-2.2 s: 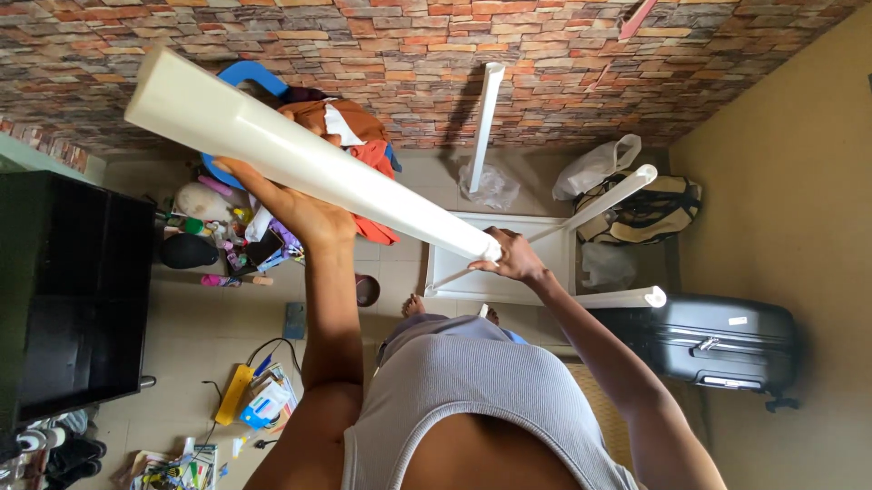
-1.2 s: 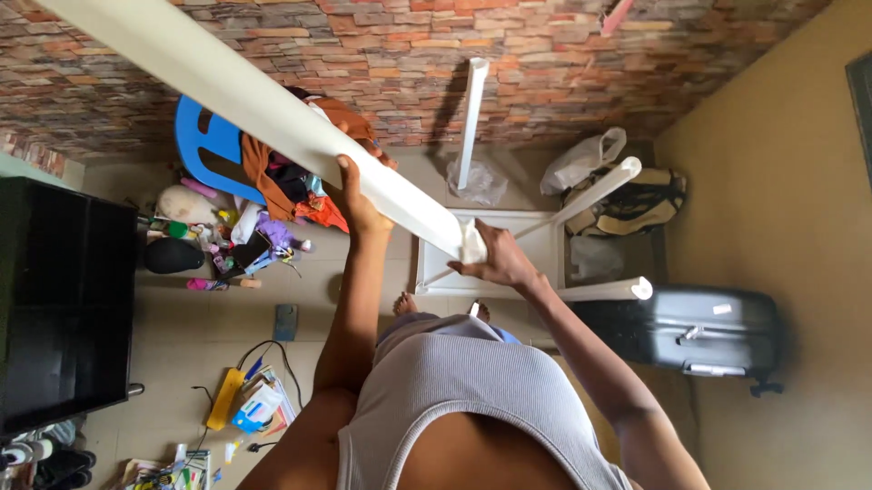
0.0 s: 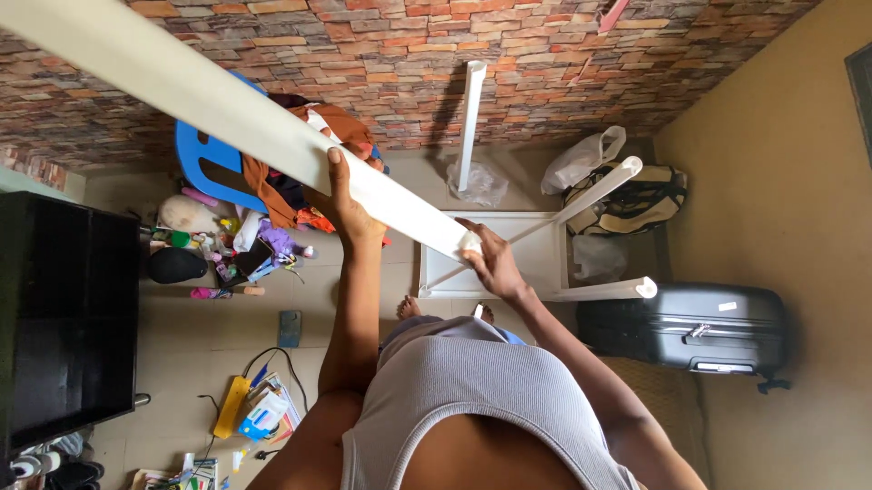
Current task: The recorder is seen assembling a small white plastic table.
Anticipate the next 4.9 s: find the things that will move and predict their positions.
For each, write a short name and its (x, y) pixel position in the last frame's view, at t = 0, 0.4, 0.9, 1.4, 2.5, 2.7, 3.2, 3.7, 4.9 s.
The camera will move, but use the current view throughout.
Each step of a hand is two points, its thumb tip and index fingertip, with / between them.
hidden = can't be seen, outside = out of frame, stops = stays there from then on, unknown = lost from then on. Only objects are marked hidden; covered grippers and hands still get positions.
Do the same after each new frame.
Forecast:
white plastic table leg: (302, 152) (297, 166) (299, 163) (299, 171) (401, 200) (392, 200) (338, 191) (426, 125) (502, 133)
small crumpled white wipe: (470, 245) (529, 206) (478, 232) (537, 229) (485, 192) (541, 181) (530, 194) (583, 191) (369, 263)
left hand: (336, 152)/(326, 129) (327, 169)/(325, 144) (332, 166)/(328, 137) (306, 155)/(334, 157) (365, 175)/(396, 172) (366, 178)/(393, 175) (357, 172)/(365, 180) (455, 195)/(447, 187) (381, 260)/(371, 259)
right hand: (462, 250)/(462, 218) (542, 201)/(526, 174) (474, 235)/(461, 238) (532, 231)/(516, 204) (508, 188)/(510, 156) (537, 172)/(555, 145) (534, 203)/(520, 209) (585, 194)/(583, 166) (491, 119)/(501, 118)

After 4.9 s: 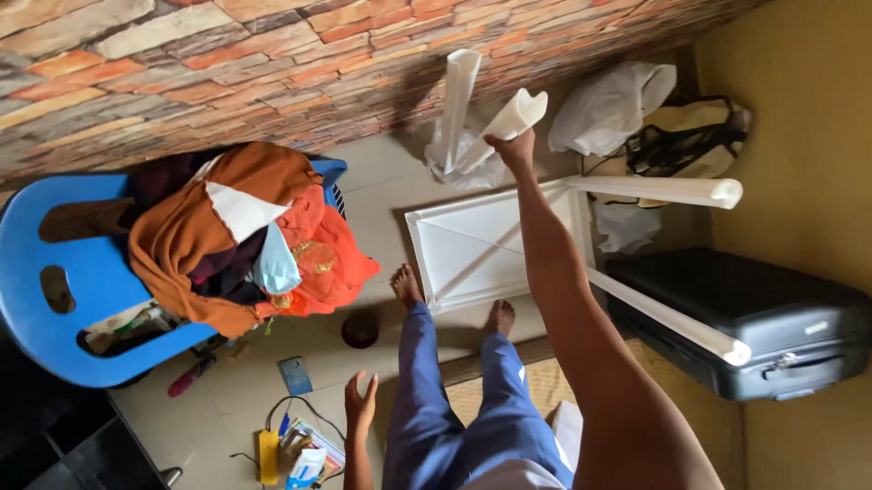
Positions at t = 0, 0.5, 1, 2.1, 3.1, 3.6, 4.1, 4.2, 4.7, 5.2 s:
white plastic table leg: (499, 132) (489, 134) (479, 128) stops
small crumpled white wipe: (362, 382) hidden hidden hidden (556, 425) (515, 460) (553, 412) (588, 409) hidden hidden
left hand: (377, 376)/(363, 369) (368, 386)/(361, 379) (370, 388)/(365, 383) (375, 371)/(372, 362) (560, 423)/(559, 405) (521, 458)/(515, 438) (558, 408)/(554, 390) (591, 406)/(587, 385) (699, 417)/(707, 398) (716, 406)/(706, 385)
right hand: (485, 136)/(499, 125) (474, 141)/(487, 114) (468, 130)/(487, 100) (497, 180)/(505, 167) (704, 377)/(741, 372) (718, 347)/(747, 345) (720, 345)/(745, 340) (721, 346)/(738, 343) (725, 363)/(724, 357) (746, 375)/(747, 360)

